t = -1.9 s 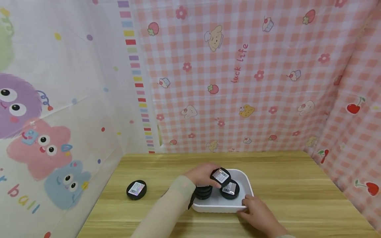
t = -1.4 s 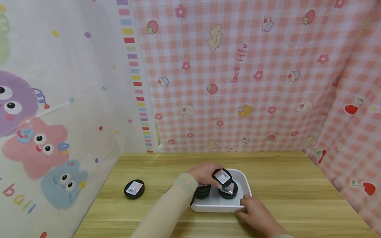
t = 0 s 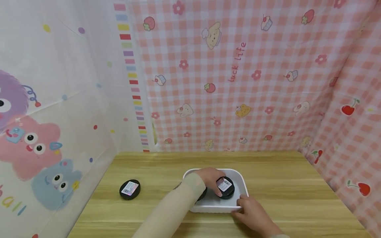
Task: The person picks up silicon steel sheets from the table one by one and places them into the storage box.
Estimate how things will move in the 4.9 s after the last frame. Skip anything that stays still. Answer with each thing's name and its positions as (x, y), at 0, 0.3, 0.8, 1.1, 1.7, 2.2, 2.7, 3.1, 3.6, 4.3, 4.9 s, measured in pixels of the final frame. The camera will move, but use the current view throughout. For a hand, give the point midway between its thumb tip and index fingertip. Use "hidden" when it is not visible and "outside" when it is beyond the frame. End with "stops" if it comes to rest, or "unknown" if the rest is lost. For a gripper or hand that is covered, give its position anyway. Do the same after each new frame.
left hand: (221, 184) (222, 185) (226, 180) (226, 173) (221, 172) (212, 175) (209, 178) (208, 180) (202, 180) (196, 179) (188, 180)

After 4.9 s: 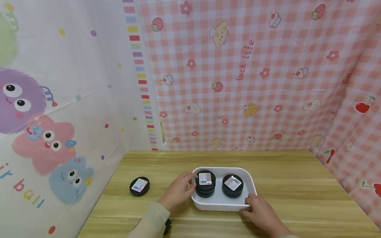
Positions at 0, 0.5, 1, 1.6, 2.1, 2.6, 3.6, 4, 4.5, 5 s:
left hand: (196, 178) (192, 180) (186, 180) (179, 181) (171, 181) (163, 182) (153, 182) (150, 183) (146, 181) (144, 181)

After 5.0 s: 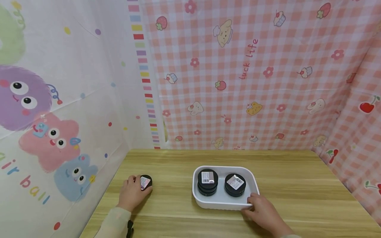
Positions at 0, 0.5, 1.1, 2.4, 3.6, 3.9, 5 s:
black round steel sheet pack with label: (143, 183) (143, 183) (144, 183) (149, 180) (158, 176) (161, 174) (171, 172)
left hand: (147, 179) (145, 179) (146, 179) (150, 176) (160, 172) (163, 171) (172, 169)

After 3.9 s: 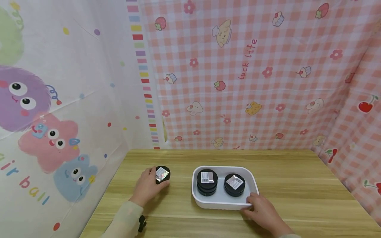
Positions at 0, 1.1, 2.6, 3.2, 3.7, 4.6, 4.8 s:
black round steel sheet pack with label: (161, 175) (170, 172) (187, 170) (195, 170) (202, 169) (211, 170) (213, 170)
left hand: (162, 171) (172, 169) (188, 167) (195, 167) (202, 166) (211, 167) (213, 167)

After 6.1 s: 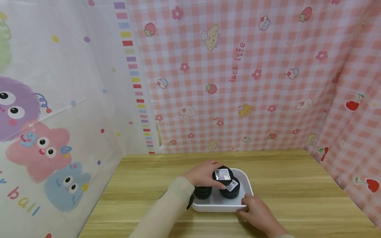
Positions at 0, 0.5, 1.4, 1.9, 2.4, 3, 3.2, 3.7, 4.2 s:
black round steel sheet pack with label: (223, 175) (225, 177) (229, 179) stops
left hand: (222, 173) (225, 175) (228, 178) (229, 179) (228, 179) (229, 180) (228, 179) (218, 177) (209, 178)

